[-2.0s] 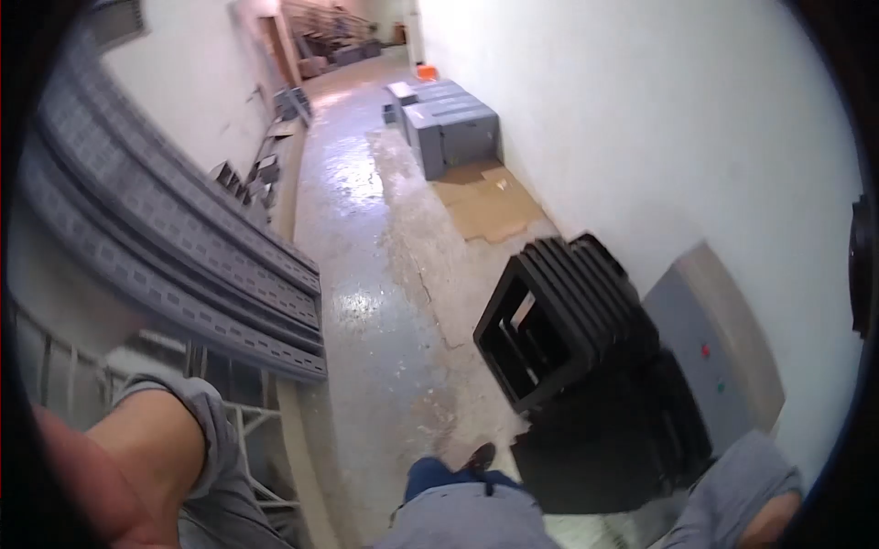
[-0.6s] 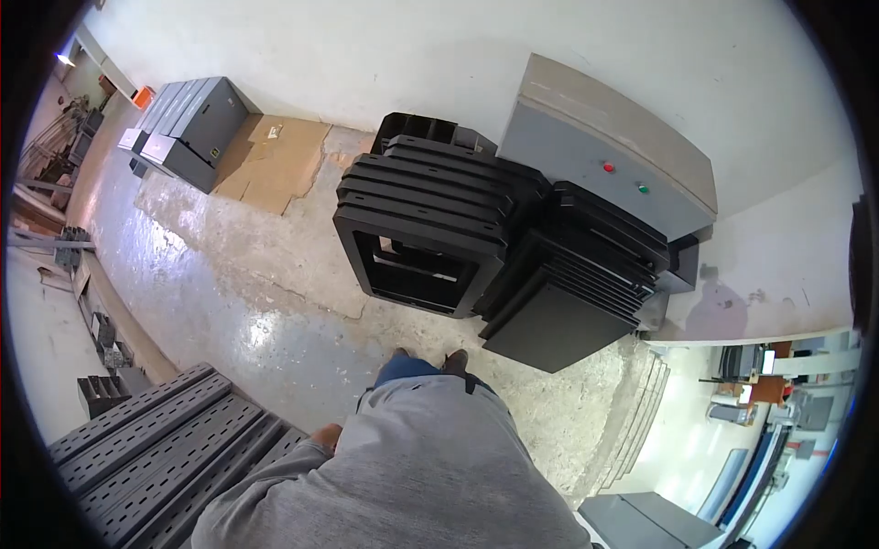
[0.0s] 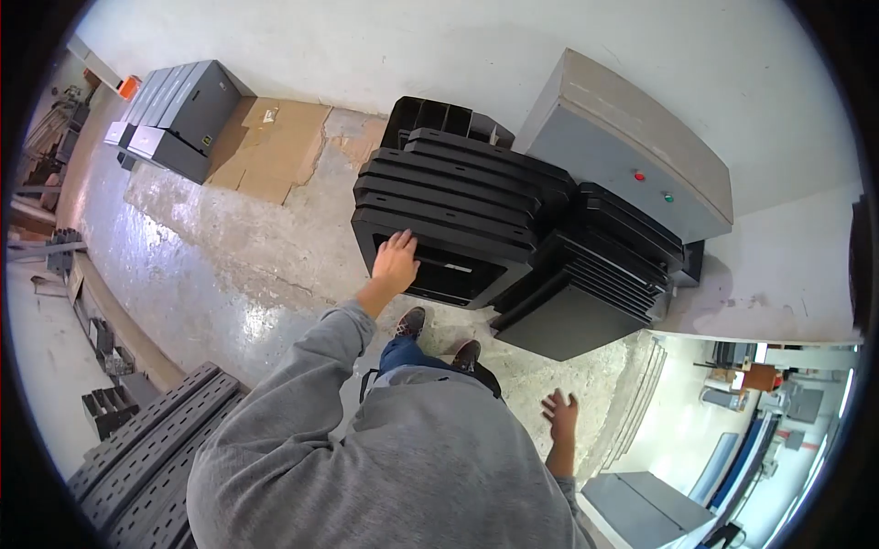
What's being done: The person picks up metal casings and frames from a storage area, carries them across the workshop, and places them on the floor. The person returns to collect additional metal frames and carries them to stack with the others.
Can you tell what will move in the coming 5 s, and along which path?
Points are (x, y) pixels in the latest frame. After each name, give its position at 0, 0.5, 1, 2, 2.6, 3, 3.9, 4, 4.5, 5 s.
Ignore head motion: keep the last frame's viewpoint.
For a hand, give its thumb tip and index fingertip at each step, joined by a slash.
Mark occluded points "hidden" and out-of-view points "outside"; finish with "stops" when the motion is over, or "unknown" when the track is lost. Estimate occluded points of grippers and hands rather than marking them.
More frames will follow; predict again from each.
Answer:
pair of black metal frames: (439, 258) (440, 262) (429, 299) (431, 292) (431, 297) (426, 304) (422, 316) (423, 316) (420, 322) (419, 323)
left hand: (417, 263)/(414, 240) (417, 259)/(426, 232) (414, 291)/(416, 279) (436, 251)/(424, 208) (398, 291)/(411, 264) (397, 303)/(405, 278) (385, 321)/(396, 300) (384, 321)/(397, 301) (383, 330)/(395, 308) (379, 330)/(391, 308)
right hand: (558, 391)/(571, 394) (509, 432)/(521, 440) (502, 388)/(523, 380) (454, 332)/(475, 294) (451, 332)/(473, 298) (435, 318)/(447, 283) (412, 330)/(426, 328) (410, 322)/(423, 325) (406, 317)/(412, 324) (405, 333)/(416, 334)

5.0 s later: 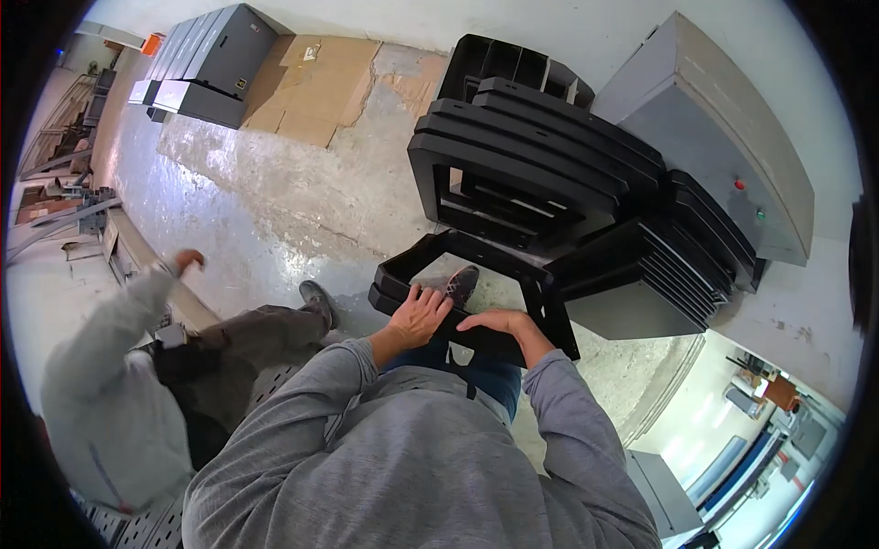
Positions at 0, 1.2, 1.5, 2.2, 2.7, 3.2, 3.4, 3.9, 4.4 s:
pair of black metal frames: (474, 298) (526, 400) (559, 429) (590, 427) (575, 411) (540, 425) (537, 425) (537, 434) (533, 434)
pair of black metal frames: (508, 192) (507, 195) (504, 201) (497, 215) (496, 253) (491, 265) (488, 268) stops
left hand: (432, 323)/(448, 300) (525, 187)/(534, 151) unknown
right hand: (462, 329)/(472, 324) (520, 463)/(513, 459) (551, 482)/(546, 473) (571, 487)/(556, 478) (546, 482)/(531, 474) (499, 488)/(495, 473) (496, 488)/(491, 472) (493, 488)/(483, 465) (497, 486)/(486, 476)

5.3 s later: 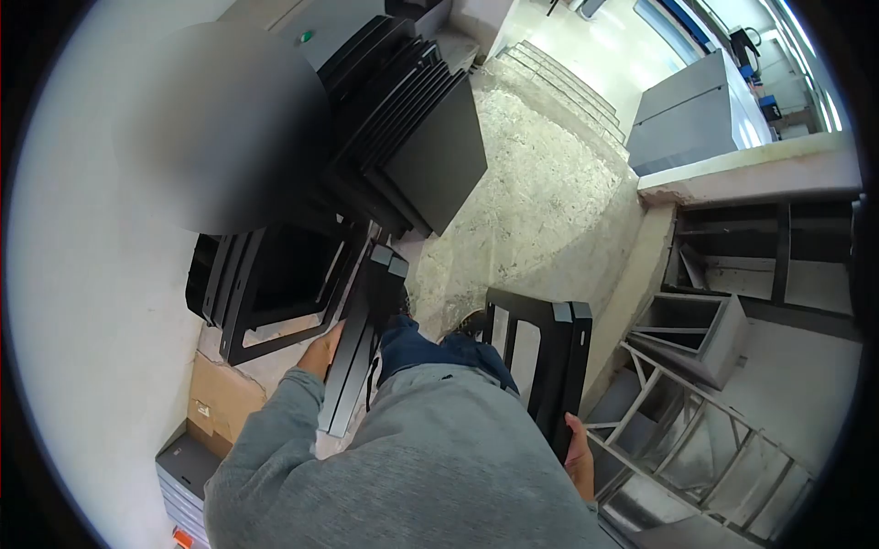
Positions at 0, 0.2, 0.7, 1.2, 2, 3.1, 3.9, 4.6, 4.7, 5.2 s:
pair of black metal frames: (543, 368) (573, 382) (637, 358) (698, 250) (712, 100) (688, 49) (673, 50) (660, 46) (659, 46) (650, 44)
pair of black metal frames: (363, 336) (390, 344) (536, 305) (624, 183) (657, 42) (639, 4) (625, 11) (622, 16) (621, 15) (611, 18)
left hand: (358, 312)/(376, 336) (387, 322)/(404, 349) (528, 295)/(546, 324) (622, 180)/(632, 196) (652, 39)/(666, 51) outside/(644, 10) (623, 9)/(629, 15) (622, 16)/(625, 21) (621, 15)/(624, 19) (612, 18)/(613, 21)
right hand: (570, 416)/(559, 412) (598, 419)/(585, 415) (645, 384)/(633, 381) (713, 270)/(697, 273) (725, 107)/(717, 111) (700, 51)/(694, 52) (684, 51)/(678, 54) (668, 49)/(664, 51) (667, 48)/(663, 51) (658, 45)/(655, 49)

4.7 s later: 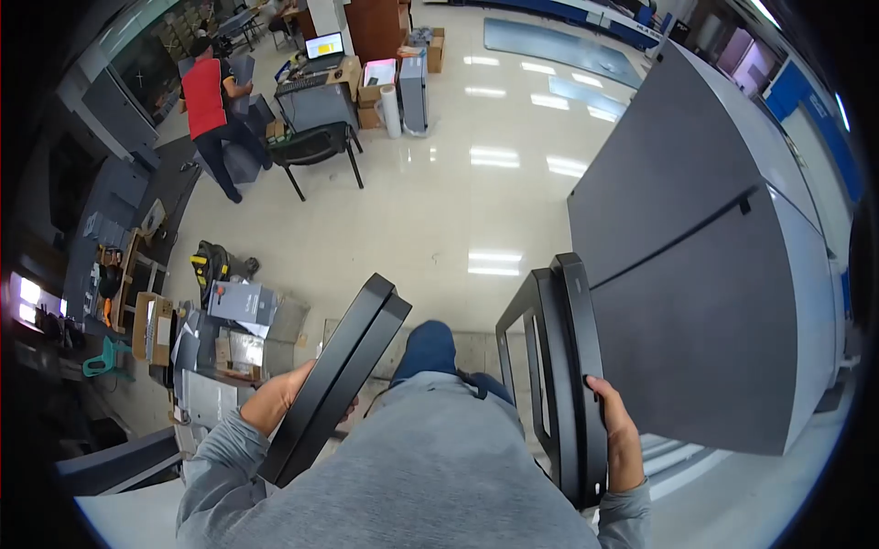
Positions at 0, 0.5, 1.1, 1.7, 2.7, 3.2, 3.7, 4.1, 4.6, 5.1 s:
pair of black metal frames: (556, 376) (532, 258) (530, 172) (539, 85) (533, 23) (522, 7) outside outside outside outside
pair of black metal frames: (336, 379) (377, 265) (434, 173) (469, 80) (489, 23) (485, 13) outside outside outside outside
left hand: (342, 365)/(358, 389) (381, 260)/(388, 273) (436, 176)/(439, 182) (469, 81)/(474, 83) (488, 23)/(492, 24) (485, 14)/(490, 15) outside outside outside outside
right hand: (592, 375)/(579, 380) (558, 248)/(552, 260) (543, 171)/(539, 184) (547, 83)/(545, 91) (536, 20)/(536, 27) (528, 5)/(526, 9) outside outside outside outside

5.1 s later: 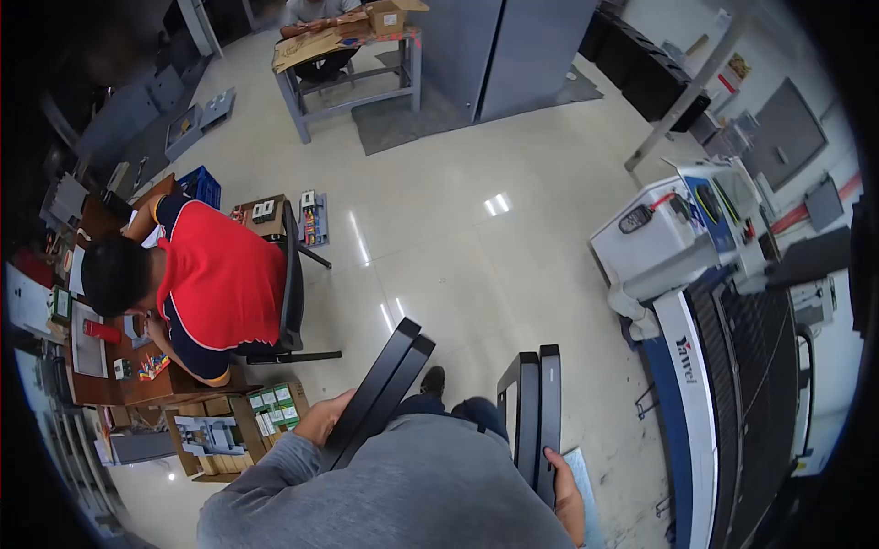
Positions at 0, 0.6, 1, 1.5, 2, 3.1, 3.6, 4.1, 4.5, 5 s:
pair of black metal frames: (533, 419) (574, 223) (582, 154) (599, 104) (629, 84) (650, 54) (634, 36) (613, 19) (594, 4) outside
pair of black metal frames: (378, 394) (459, 204) (485, 124) (533, 70) (573, 56) (612, 37) (602, 29) (586, 22) (570, 8) outside
left hand: (374, 392)/(385, 406) (453, 203)/(462, 213) (479, 122)/(486, 132) (532, 70)/(536, 74) (571, 53)/(574, 59) (611, 35)/(614, 39) (600, 27)/(604, 31) (582, 19)/(586, 23) unknown
right hand: (549, 450)/(538, 453) (597, 234)/(584, 250) (596, 160)/(585, 169) (608, 105)/(600, 112) (638, 85)/(630, 90) (657, 55)/(653, 57) (641, 35)/(639, 40) (619, 19)/(618, 22) (600, 3)/(600, 7) outside

